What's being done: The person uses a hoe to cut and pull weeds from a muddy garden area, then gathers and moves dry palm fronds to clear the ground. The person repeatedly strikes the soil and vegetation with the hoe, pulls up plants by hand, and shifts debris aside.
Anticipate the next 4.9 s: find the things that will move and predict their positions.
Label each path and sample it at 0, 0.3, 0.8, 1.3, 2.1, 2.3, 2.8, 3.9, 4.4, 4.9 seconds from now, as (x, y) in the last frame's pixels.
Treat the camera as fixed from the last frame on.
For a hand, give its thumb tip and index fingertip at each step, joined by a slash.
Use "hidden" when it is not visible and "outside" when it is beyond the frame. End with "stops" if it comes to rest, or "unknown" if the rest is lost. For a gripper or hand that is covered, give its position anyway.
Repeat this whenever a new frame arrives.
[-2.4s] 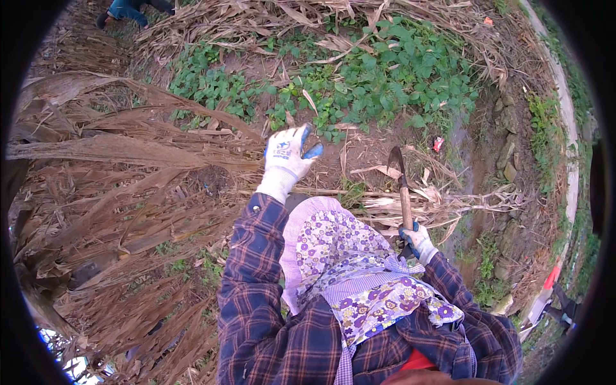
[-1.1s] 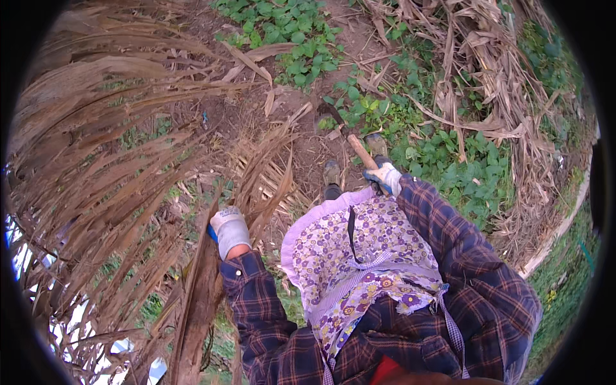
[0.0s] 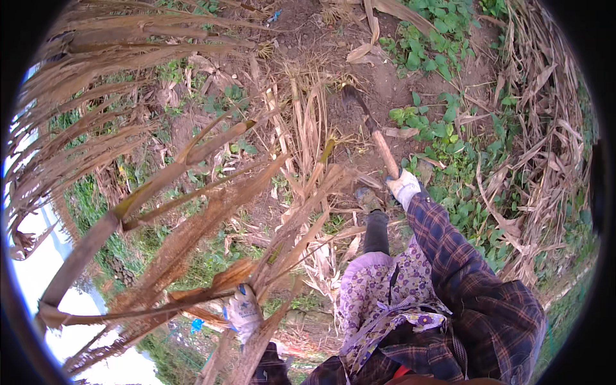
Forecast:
sickle with wooden handle: (375, 133) (284, 107) (272, 148) (300, 117) (332, 146) (354, 155) (132, 104) (472, 146) (465, 108) (428, 57)
bunch of dry corn stalks: (269, 265) (203, 263) (168, 224) (209, 258) (300, 277) (301, 306) (281, 261) (220, 274) stops
left hand: (245, 299)/(242, 294) (180, 247)/(176, 236) (122, 229)/(117, 199) (203, 296)/(189, 288) (343, 307)/(329, 301) (337, 326)/(328, 321) (312, 260)/(299, 251) (258, 282)/(253, 275) (122, 261)/(68, 245) unknown
right hand: (383, 180)/(391, 178) (337, 154)/(345, 147) (317, 192)/(324, 190) (323, 151)/(330, 147) (373, 182)/(385, 172) (393, 197)/(400, 198) (247, 186)/(269, 176) (456, 211)/(460, 217) (450, 174)/(453, 176) (442, 161)/(447, 163)

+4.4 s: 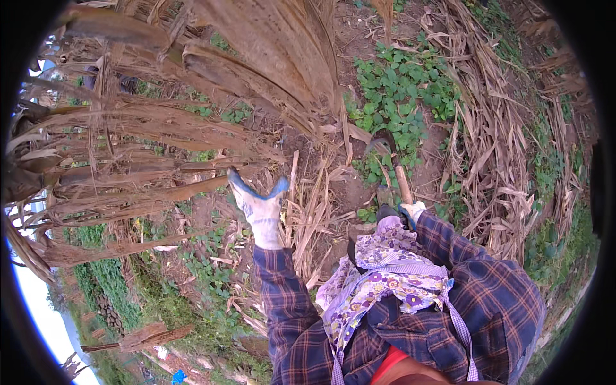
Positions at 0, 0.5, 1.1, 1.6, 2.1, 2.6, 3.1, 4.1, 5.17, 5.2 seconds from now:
sickle with wooden handle: (398, 167) (378, 148) (347, 180) (318, 207) (335, 134) (204, 101) (201, 131) (259, 160) (313, 128) (320, 119)
long dry corn stalk: hidden (192, 117) (237, 122) (235, 304) (279, 240) (281, 221) (281, 221) (281, 221) hidden hidden
bunch of dry corn stalks: hidden hidden hidden (131, 151) (131, 151) (131, 151) (119, 125) (213, 259) (260, 248) (261, 219)
left hand: (278, 175)/(222, 166) (201, 109)/(201, 103) (156, 169)/(165, 156) (205, 353)/(203, 348) (263, 271)/(261, 268) (141, 158)/(110, 160) (98, 104)/(94, 99) (181, 341)/(184, 335) (264, 285)/(280, 281) (268, 279)/(283, 276)
right hand: (398, 201)/(400, 202) (389, 189)/(393, 192) (315, 193)/(317, 198) (350, 236)/(355, 236) (355, 174)/(362, 175) (230, 139)/(239, 140) (243, 170)/(252, 171) (277, 187)/(280, 189) (339, 158)/(345, 163) (340, 155)/(346, 160)

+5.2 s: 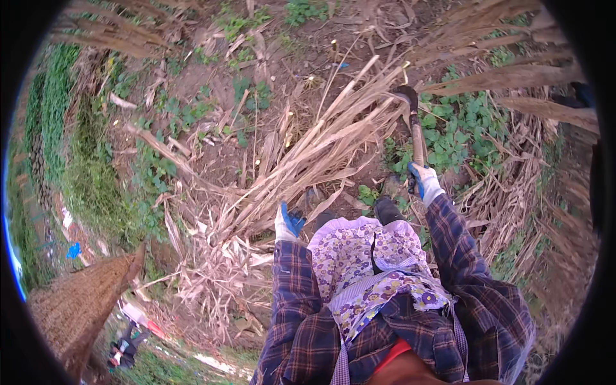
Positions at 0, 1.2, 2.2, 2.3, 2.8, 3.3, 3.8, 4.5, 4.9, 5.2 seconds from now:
sickle with wooden handle: (416, 125) (438, 136) (359, 138) (430, 111) (487, 88) (396, 73) (409, 88) (418, 79) (446, 8) (384, 6)
thick bunch of leafy dry corn stalks: hidden hidden (188, 68) outside hidden outside outside outside outside outside
right hand: (407, 164)/(408, 171) (427, 179)/(422, 186) (353, 189)/(351, 186) (414, 150)/(413, 157) (475, 114)/(471, 120) (391, 104)/(386, 106) (409, 130)/(406, 134) (414, 118)/(409, 125) (437, 49)/(434, 57) (380, 48)/(379, 53)

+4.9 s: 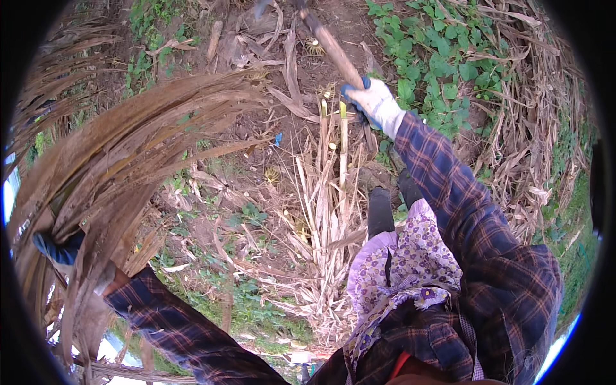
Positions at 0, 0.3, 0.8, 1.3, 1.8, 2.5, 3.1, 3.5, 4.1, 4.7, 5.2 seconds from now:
sickle with wooden handle: (310, 19) (271, 62) (349, 91) (332, 102) (282, 119) (334, 147) (311, 224) (288, 196) (334, 76) (170, 109) (146, 216)
thick bunch of leafy dry corn stalks: (111, 168) (119, 178) (232, 273) (320, 234) (326, 176) (308, 250) stops
left hand: (66, 236)/(54, 233) (92, 248)/(75, 249) (207, 337)/(193, 349) (302, 261)/(301, 254) (321, 220)/(329, 211) (379, 261)/(380, 256) (384, 288)/(375, 282) outside/(252, 384) (253, 383)/(232, 368) (167, 221)/(174, 218) (138, 202)/(147, 190)
right hand: (344, 88)/(349, 93) (305, 108)/(310, 110) (371, 139)/(374, 145) (375, 174)/(375, 172) (339, 160)/(346, 154) (380, 173)/(388, 167) (347, 221)/(347, 205) (328, 214)/(338, 209) (347, 125)/(357, 123) (189, 103)/(197, 94) (141, 198)/(147, 186)

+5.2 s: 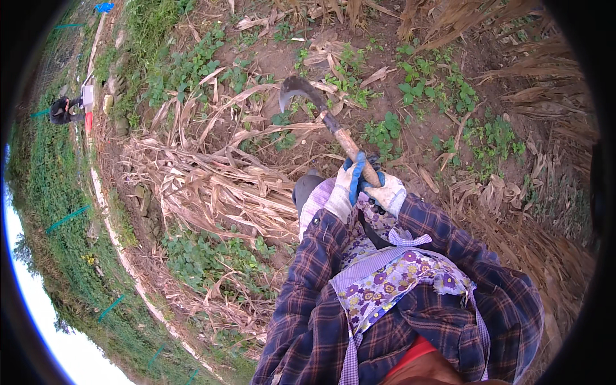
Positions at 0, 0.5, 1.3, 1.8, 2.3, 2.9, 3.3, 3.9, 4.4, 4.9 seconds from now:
sickle with wooden handle: (336, 130) (306, 136) (294, 125) (294, 120) (289, 119) (298, 116) (300, 113) (303, 115) (308, 115) (311, 115)
handful of green weeds: (348, 82) (348, 82) (348, 82) (348, 82) (348, 80) (504, 157) hidden hidden hidden hidden
handful of green weeds with dry leaf: (383, 135) (383, 135) (383, 135) (383, 135) (383, 135) (383, 135) (386, 126) (383, 131) (384, 132) (428, 183)
left hand: (359, 157)/(362, 155) (328, 142)/(333, 141) (303, 131)/(311, 133) (306, 126)/(310, 126) (301, 125)/(307, 126) (310, 123)/(318, 125) (312, 120)/(317, 124) (313, 122)/(318, 126) (316, 123)/(322, 128) (321, 122)/(325, 127)
right hand: (362, 189)/(366, 187) (368, 174)/(369, 167) (324, 94)/(328, 79) (330, 114)/(331, 103) (336, 93)/(336, 92) (469, 155)/(474, 157) (372, 123)/(377, 116) (374, 121)/(377, 110) (372, 122)/(378, 120) (436, 185)/(441, 184)

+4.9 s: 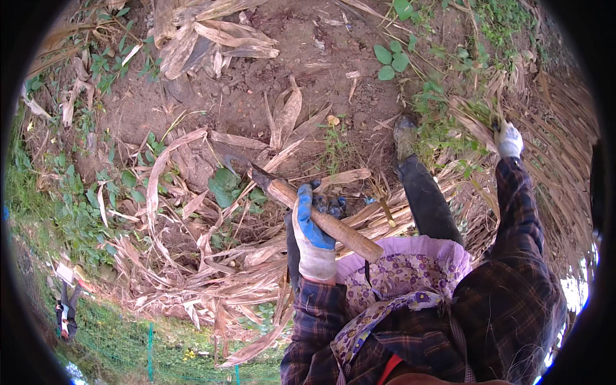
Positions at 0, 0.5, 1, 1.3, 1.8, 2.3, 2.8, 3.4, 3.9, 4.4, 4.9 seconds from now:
sickle with wooden handle: (271, 185) (269, 182) (252, 196) (251, 204) (255, 194) (269, 217) (212, 331) (128, 343) (38, 256) hidden hidden
tuft of thin green grass: (336, 146) (336, 146) (336, 146) (321, 145) (327, 102) hidden hidden hidden hidden hidden hidden
left hand: (303, 190)/(313, 184) (303, 185)/(312, 181) (286, 199)/(295, 193) (281, 209)/(291, 200) (287, 197)/(297, 189) (315, 211)/(315, 204) (288, 363)/(278, 338) (170, 384)/(170, 361) (55, 315)/(58, 282) unknown
right hand: (497, 131)/(501, 126) (446, 216)/(452, 208) (324, 129)/(347, 121) (317, 139)/(335, 138) (314, 88)/(316, 92) (483, 222)/(489, 205) (325, 380)/(321, 357) outside/(206, 377) (58, 308)/(59, 287) unknown

